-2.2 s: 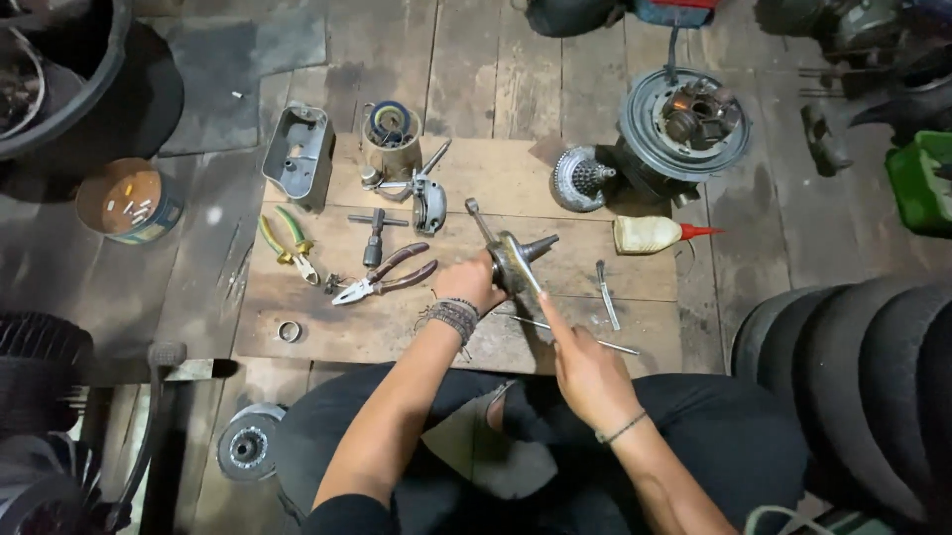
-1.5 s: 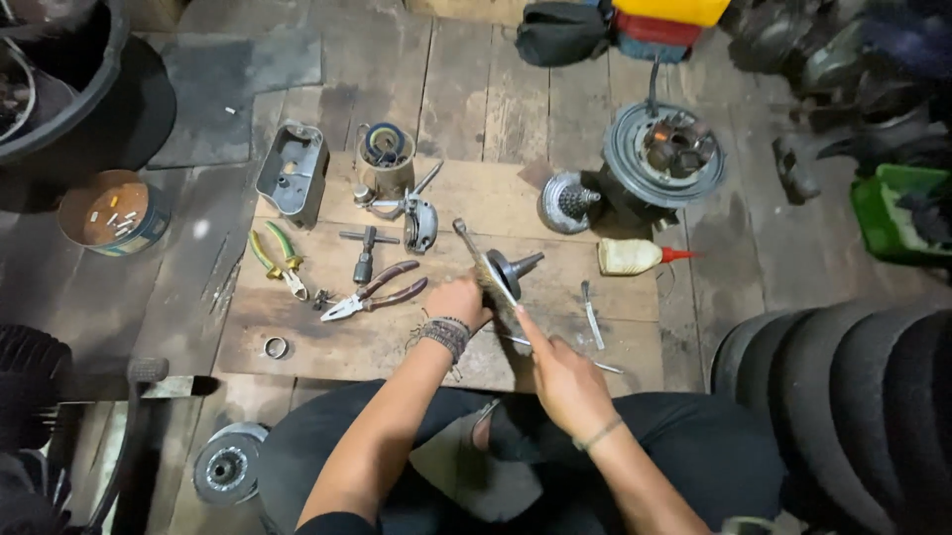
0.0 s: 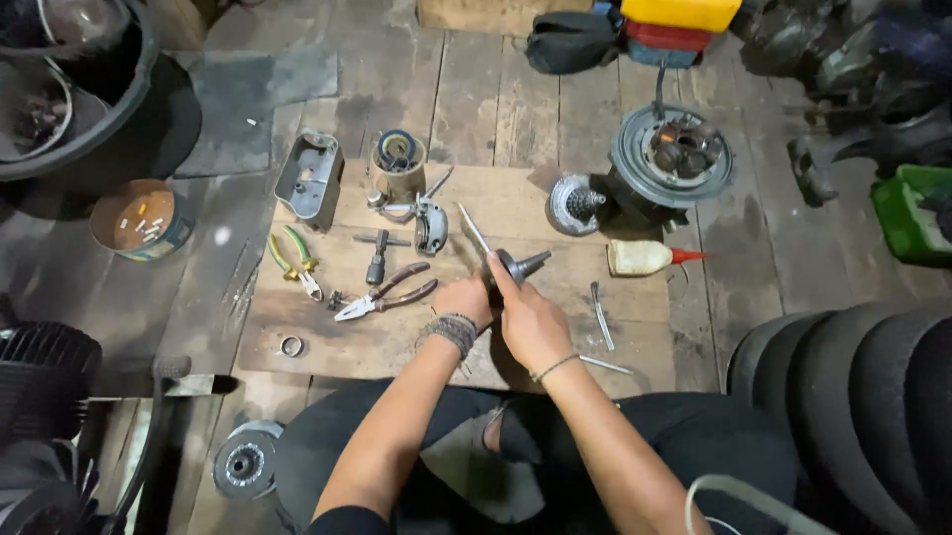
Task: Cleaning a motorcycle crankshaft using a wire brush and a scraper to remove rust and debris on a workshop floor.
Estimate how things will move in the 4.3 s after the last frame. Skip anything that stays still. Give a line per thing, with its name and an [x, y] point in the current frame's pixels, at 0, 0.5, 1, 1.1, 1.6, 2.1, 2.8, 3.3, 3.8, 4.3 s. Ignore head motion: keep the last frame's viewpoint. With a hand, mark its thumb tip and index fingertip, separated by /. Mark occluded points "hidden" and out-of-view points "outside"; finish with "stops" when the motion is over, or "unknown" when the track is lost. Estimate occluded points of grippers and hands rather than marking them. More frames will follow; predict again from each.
red-handled wire brush: [489, 256] [514, 266] [527, 301] [511, 272] [533, 300] [524, 292] [533, 302] [520, 277] [507, 253] [494, 256]
right hand: [509, 309]/[490, 256] [531, 323]/[518, 269] [553, 362]/[533, 306] [536, 327]/[514, 275] [557, 359]/[541, 306] [549, 355]/[531, 297] [558, 364]/[541, 309] [547, 339]/[527, 283] [531, 307]/[510, 254] [520, 313]/[498, 259]

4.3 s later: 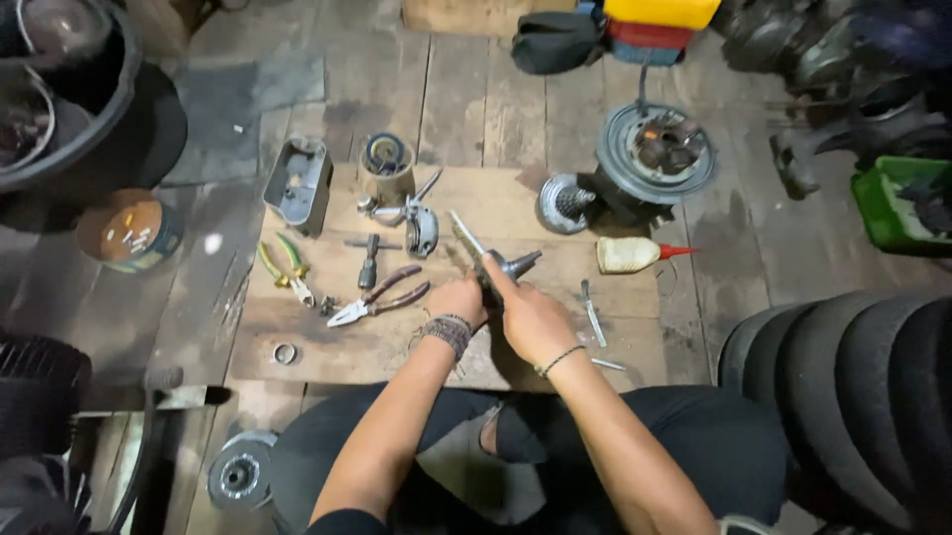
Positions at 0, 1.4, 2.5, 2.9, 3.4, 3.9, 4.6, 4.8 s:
steel crankshaft with connecting rod: [495, 278] [501, 281] [476, 259] [475, 261] [473, 261] [465, 260] [474, 262] [473, 264]
red-handled wire brush: [483, 256] [535, 215] [536, 257] [498, 276] [507, 284] [456, 235] [472, 244] [502, 290]
left hand: [483, 307]/[469, 283] [496, 312]/[475, 295] [471, 285]/[457, 280] stops
right hand: [510, 311]/[488, 258] [542, 273]/[543, 218] [551, 302]/[547, 258] [523, 324]/[502, 282] [543, 338]/[519, 293] [486, 278]/[454, 234] [499, 295]/[474, 248] [524, 343]/[506, 295]

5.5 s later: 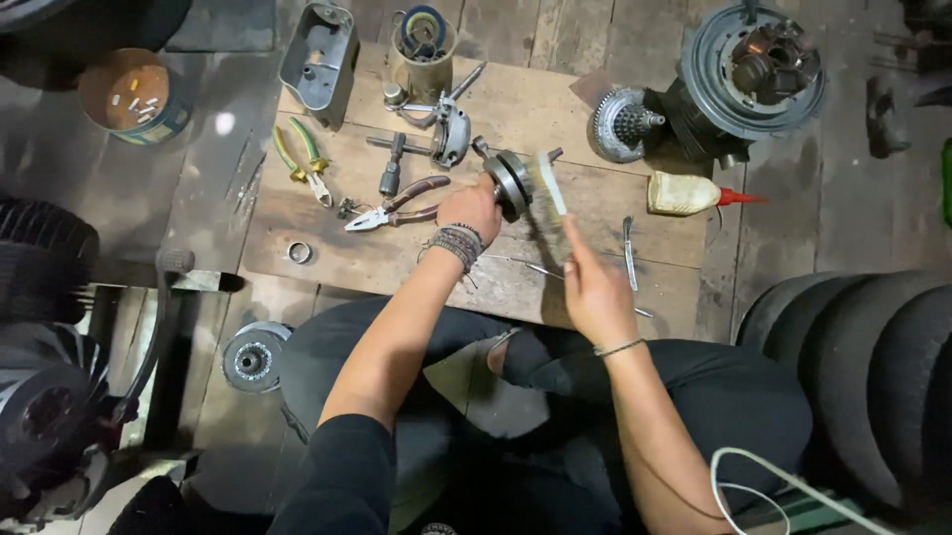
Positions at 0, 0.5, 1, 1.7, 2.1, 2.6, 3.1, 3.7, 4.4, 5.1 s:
red-handled wire brush: [559, 211] [561, 215] [519, 236] [283, 281] [258, 304] [250, 297] [286, 265] [527, 105] [536, 157] [549, 178]
left hand: [499, 206]/[484, 198] [491, 217]/[474, 195] [432, 191]/[405, 163] [107, 492]/[79, 482] [111, 498]/[76, 498] [128, 473]/[93, 470] [151, 419]/[116, 414] [385, 140]/[350, 126] [511, 204]/[499, 183] [517, 204]/[498, 207]
right hand: [569, 270]/[566, 216] [550, 266]/[572, 223] [517, 286]/[534, 237] [311, 335]/[309, 271] [290, 356]/[283, 290] [287, 353]/[282, 285] [320, 326]/[320, 256] [526, 163]/[540, 114] [561, 196]/[541, 154] [568, 219]/[560, 174]

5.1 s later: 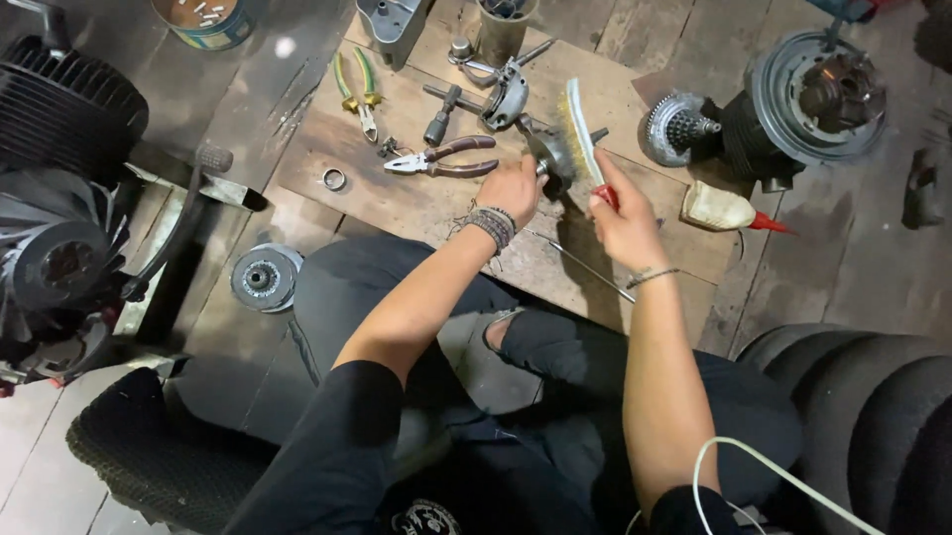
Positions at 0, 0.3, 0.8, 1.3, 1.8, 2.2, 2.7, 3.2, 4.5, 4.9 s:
steel crankshaft with connecting rod: [555, 158] [554, 158] [538, 155] [542, 159] [542, 161] [545, 156] [545, 154] [542, 152] stops
red-handled wire brush: [586, 155] [622, 137] [573, 149] [566, 150] [596, 165] [571, 189] [574, 116] [612, 141] [553, 100] [600, 198]
left hand: [546, 178]/[526, 179] [548, 178]/[527, 182] [527, 165]/[519, 181] [528, 171]/[521, 186] [531, 171]/[521, 184] [529, 170]/[520, 187] [540, 171]/[522, 184] [533, 162]/[516, 178] [535, 161]/[517, 168] [526, 167]/[514, 170]
right hand: [595, 199]/[597, 153] [623, 192]/[633, 140] [578, 200]/[583, 155] [571, 205]/[571, 154] [618, 231]/[603, 174] [598, 242]/[579, 193] [574, 159]/[584, 142] [617, 171]/[643, 177] [565, 129]/[588, 140] [618, 217]/[641, 232]

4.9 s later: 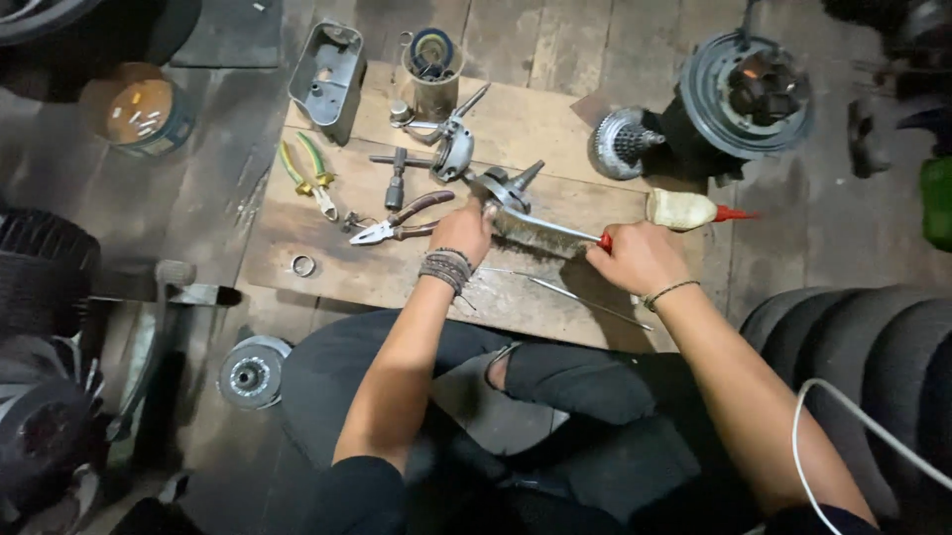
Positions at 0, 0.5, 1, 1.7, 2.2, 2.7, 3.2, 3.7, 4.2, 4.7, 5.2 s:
red-handled wire brush: [568, 235] [515, 178] [513, 154] [532, 173] [596, 267] [521, 175] [520, 156] [618, 233] [560, 210] [521, 183] [554, 188]
right hand: [589, 251]/[614, 259] [530, 207]/[551, 219] [532, 181]/[550, 194] [540, 204]/[563, 224] [614, 286]/[640, 306] [530, 209]/[554, 225] [534, 187]/[557, 202] [634, 260]/[668, 275] [570, 242]/[595, 259] [531, 217]/[555, 226] [559, 219]/[581, 240]

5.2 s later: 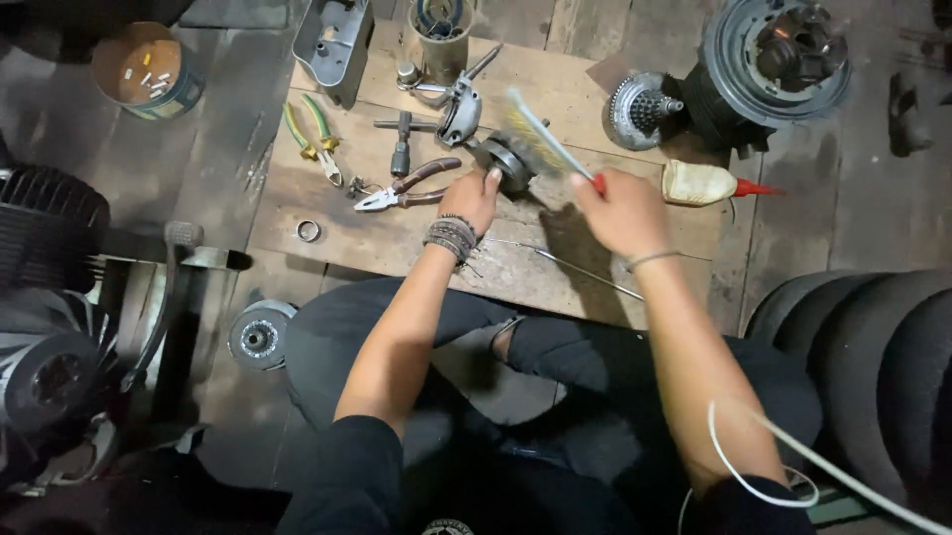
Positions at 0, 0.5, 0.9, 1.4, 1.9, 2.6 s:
red-handled wire brush: [564, 155] [587, 166] [552, 180] [553, 174] [507, 122] [513, 138]
right hand: [568, 187]/[592, 210] [593, 190]/[614, 215] [559, 206]/[578, 222] [557, 194]/[581, 207] [533, 157]/[532, 134] [530, 163]/[551, 181]

